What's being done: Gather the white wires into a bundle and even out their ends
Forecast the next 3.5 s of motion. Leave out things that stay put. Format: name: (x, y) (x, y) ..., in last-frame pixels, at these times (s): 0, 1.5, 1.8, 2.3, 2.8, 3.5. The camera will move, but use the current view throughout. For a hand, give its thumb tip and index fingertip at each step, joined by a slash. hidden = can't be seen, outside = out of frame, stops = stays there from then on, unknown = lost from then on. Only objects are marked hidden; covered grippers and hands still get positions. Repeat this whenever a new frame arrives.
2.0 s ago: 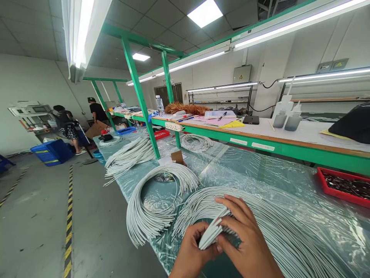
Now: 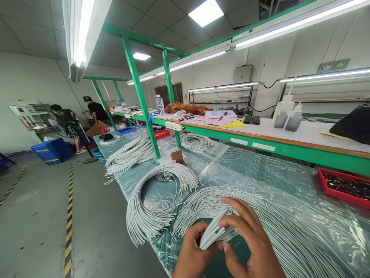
bundle of white wires: (215, 232) (213, 235) (212, 236) (222, 242) (228, 241) (222, 240)
left hand: (222, 244)/(216, 243) (225, 243)/(218, 243) (224, 245)/(215, 245) (233, 257)/(222, 250) (230, 263)/(225, 249) (220, 249)/(221, 250)
right hand: (230, 236)/(223, 228) (221, 225)/(223, 234) (219, 226)/(222, 235) (233, 230)/(235, 239) (237, 228)/(228, 222) (213, 239)/(209, 200)

